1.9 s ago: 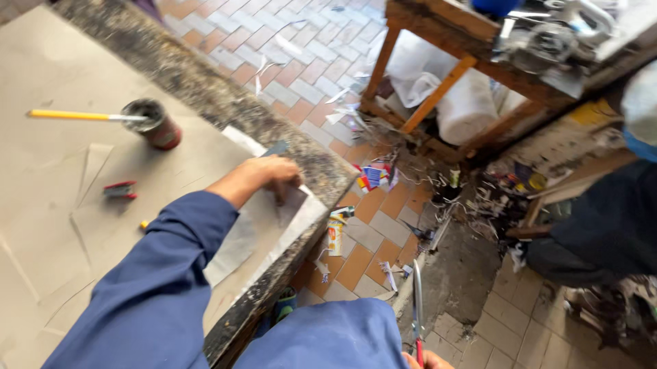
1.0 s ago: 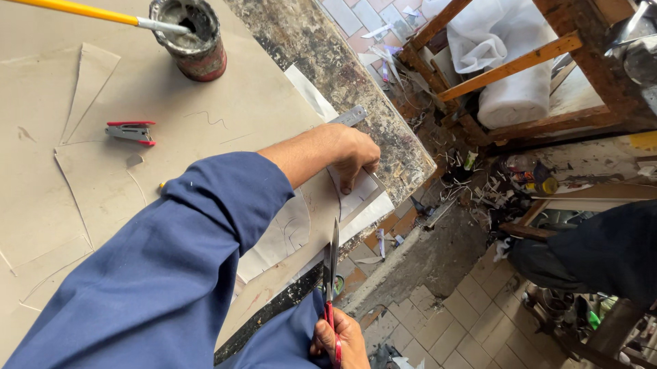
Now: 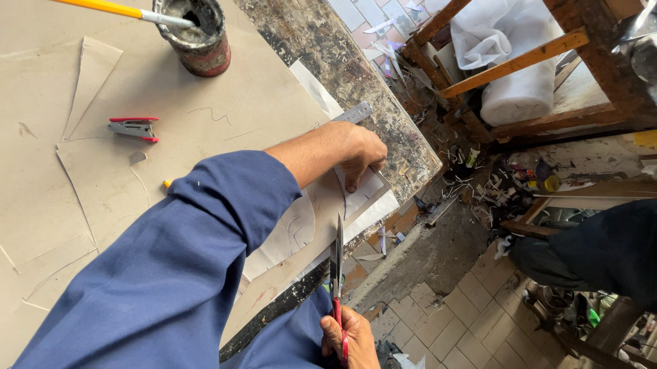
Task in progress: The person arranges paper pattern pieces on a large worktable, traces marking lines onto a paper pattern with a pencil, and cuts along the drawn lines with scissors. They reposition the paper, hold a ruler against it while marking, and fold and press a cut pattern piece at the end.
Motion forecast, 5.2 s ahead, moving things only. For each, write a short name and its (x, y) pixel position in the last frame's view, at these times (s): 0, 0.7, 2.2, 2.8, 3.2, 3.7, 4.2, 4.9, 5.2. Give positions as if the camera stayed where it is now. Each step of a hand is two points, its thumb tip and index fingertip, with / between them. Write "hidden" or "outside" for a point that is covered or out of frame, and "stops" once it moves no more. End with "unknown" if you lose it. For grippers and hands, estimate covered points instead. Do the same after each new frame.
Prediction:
red-handled scissors: (336, 285) (341, 271) (347, 218) (457, 244) (424, 160) (393, 107) stops
small card-backed paper pattern piece: (363, 191) (364, 190) (365, 188) (346, 153) (351, 166) (347, 163) stops
left hand: (346, 192)/(366, 176) (346, 191)/(372, 172) (348, 191)/(371, 174) (371, 171)/(366, 172) (365, 185)/(362, 170) (365, 186)/(361, 167) (364, 186)/(359, 164) (363, 188)/(359, 165) (364, 181)/(359, 168)
right hand: (323, 318)/(326, 326) (333, 304)/(334, 318) (346, 244)/(358, 257) (465, 259)/(456, 279) (462, 170)/(456, 181) (424, 117)/(420, 109) (423, 119)/(414, 103) (417, 117)/(420, 105) (423, 123)/(426, 101)

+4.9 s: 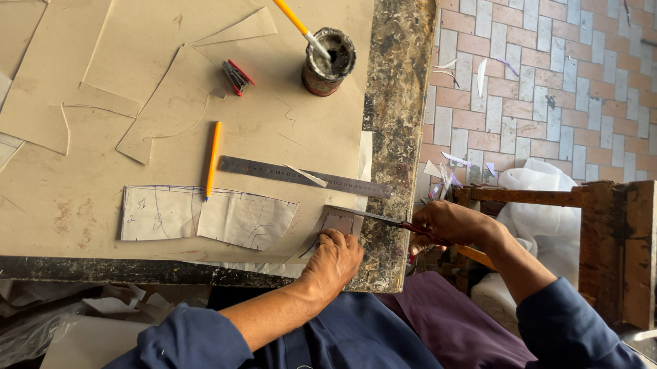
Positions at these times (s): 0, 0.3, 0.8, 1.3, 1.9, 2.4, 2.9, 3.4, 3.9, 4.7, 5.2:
red-handled scissors: (398, 223) (400, 224) (395, 231) (373, 225) (327, 223) stops
small card-backed paper pattern piece: (338, 231) (334, 228) (335, 231) (305, 225) (238, 254) (203, 239) (190, 243) (179, 242) (170, 248) (175, 252) (175, 253)
left hand: (329, 257)/(341, 239) (334, 253)/(340, 240) (330, 252)/(338, 242) (311, 232)/(309, 204) (209, 255)/(226, 252) (179, 233)/(185, 241) (157, 237)/(184, 224) (148, 254)/(162, 237) (138, 258)/(154, 242) (143, 266)/(157, 247) (141, 270)/(154, 249)
right hand: (409, 246)/(420, 241) (408, 254)/(425, 242) (405, 263)/(419, 247) (362, 264)/(364, 249) (242, 272)/(245, 263) (208, 268)/(215, 259) (207, 268)/(215, 254) (205, 273)/(205, 266) (188, 283)/(197, 270) (198, 282)/(204, 270) (200, 284)/(206, 271)

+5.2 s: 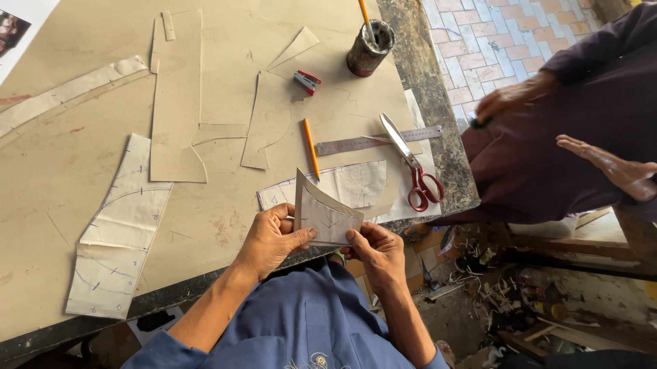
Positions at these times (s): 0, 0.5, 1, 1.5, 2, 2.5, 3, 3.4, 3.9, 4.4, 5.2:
red-handled scissors: (413, 162) (413, 162) (413, 162) (413, 162) (413, 162) (413, 162) (416, 163) (415, 174) (404, 203) (400, 201) (404, 196)
small card-backed paper pattern piece: (325, 215) (326, 216) (328, 214) (330, 215) (334, 206) (358, 216) (365, 187) (365, 157) (372, 149) (371, 150) (383, 165)
left hand: (314, 230)/(311, 218) (313, 222)/(313, 216) (313, 216)/(315, 215) (317, 215)/(317, 219) (320, 212)/(319, 213) (346, 222)/(345, 190) (366, 203)/(366, 184) (373, 172)/(368, 151) (380, 168)/(375, 145) (381, 169)/(377, 145) (391, 180)/(391, 158)
right hand: (352, 232)/(347, 226) (353, 231)/(348, 225) (354, 229)/(350, 223) (355, 226)/(349, 223) (352, 221)/(351, 214) (376, 215)/(370, 207) (426, 180)/(432, 167) (414, 198)/(414, 201) (420, 241)/(401, 234) (399, 234)/(401, 240) (394, 224)/(399, 228)

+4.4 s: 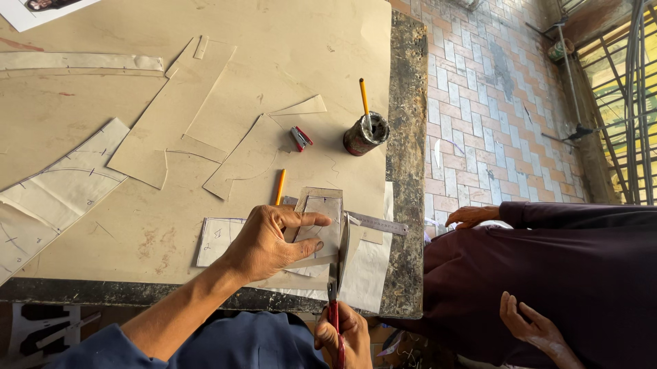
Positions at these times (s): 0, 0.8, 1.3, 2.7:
red-handled scissors: (334, 287) (342, 282) (369, 246) (369, 246)
small card-backed paper pattern piece: (318, 225) (326, 244) (321, 293) (334, 229)
left hand: (320, 248)/(326, 223) (327, 262)/(336, 241) (298, 309)/(323, 297) (326, 246)/(333, 228)
right hand: (318, 321)/(322, 328) (321, 308)/(327, 315) (345, 286)/(343, 269) (334, 250)/(337, 246)

